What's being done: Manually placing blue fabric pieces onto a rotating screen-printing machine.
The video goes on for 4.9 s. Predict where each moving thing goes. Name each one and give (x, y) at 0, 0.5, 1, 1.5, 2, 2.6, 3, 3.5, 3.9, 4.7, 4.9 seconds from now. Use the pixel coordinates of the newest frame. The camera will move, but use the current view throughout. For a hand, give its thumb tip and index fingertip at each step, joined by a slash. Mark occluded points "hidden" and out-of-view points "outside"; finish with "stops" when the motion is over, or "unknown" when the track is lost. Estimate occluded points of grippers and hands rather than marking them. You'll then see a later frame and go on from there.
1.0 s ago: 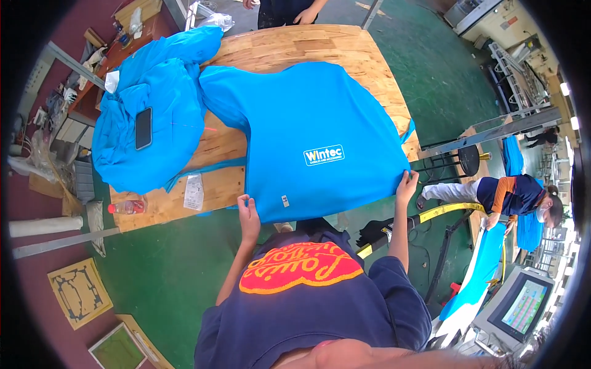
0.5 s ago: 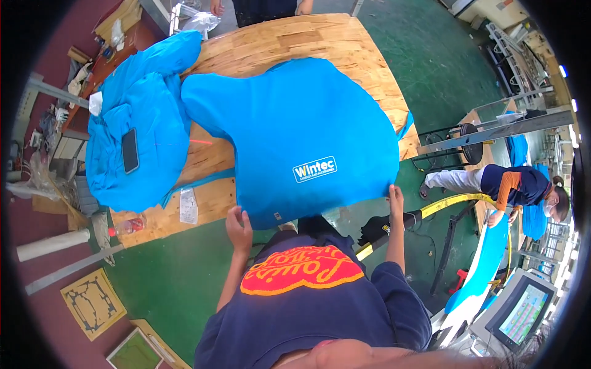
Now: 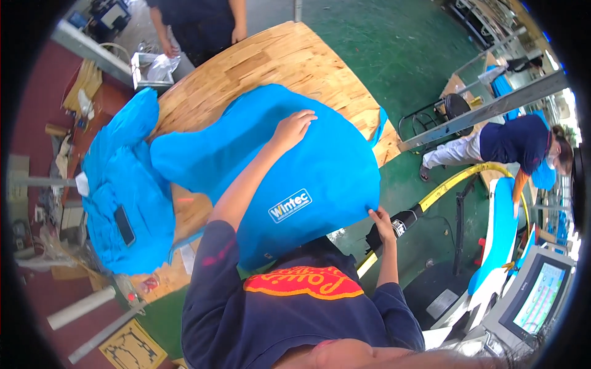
blue fabric piece with Wintec logo: (288, 171) (286, 167) (265, 166) (261, 169) (270, 164) (284, 168) stops
left hand: (310, 124)/(315, 119) (292, 137)/(293, 122) (220, 166)/(216, 149) (168, 154)/(156, 146) (286, 263)/(299, 245) (283, 269)/(292, 263) (292, 251)/(295, 240) (268, 256)/(273, 252) (255, 245)/(266, 238) (309, 278)/(311, 273) (381, 303)/(374, 298)
right hand: (370, 210)/(368, 206) (380, 205)/(381, 203) (245, 153)/(232, 134) (273, 89)/(272, 76) (367, 146)/(374, 131) (320, 252)/(330, 244) (309, 303)/(315, 295) (333, 326)/(339, 319) (335, 329)/(341, 321) (354, 346)/(365, 347) (349, 344)/(359, 348)

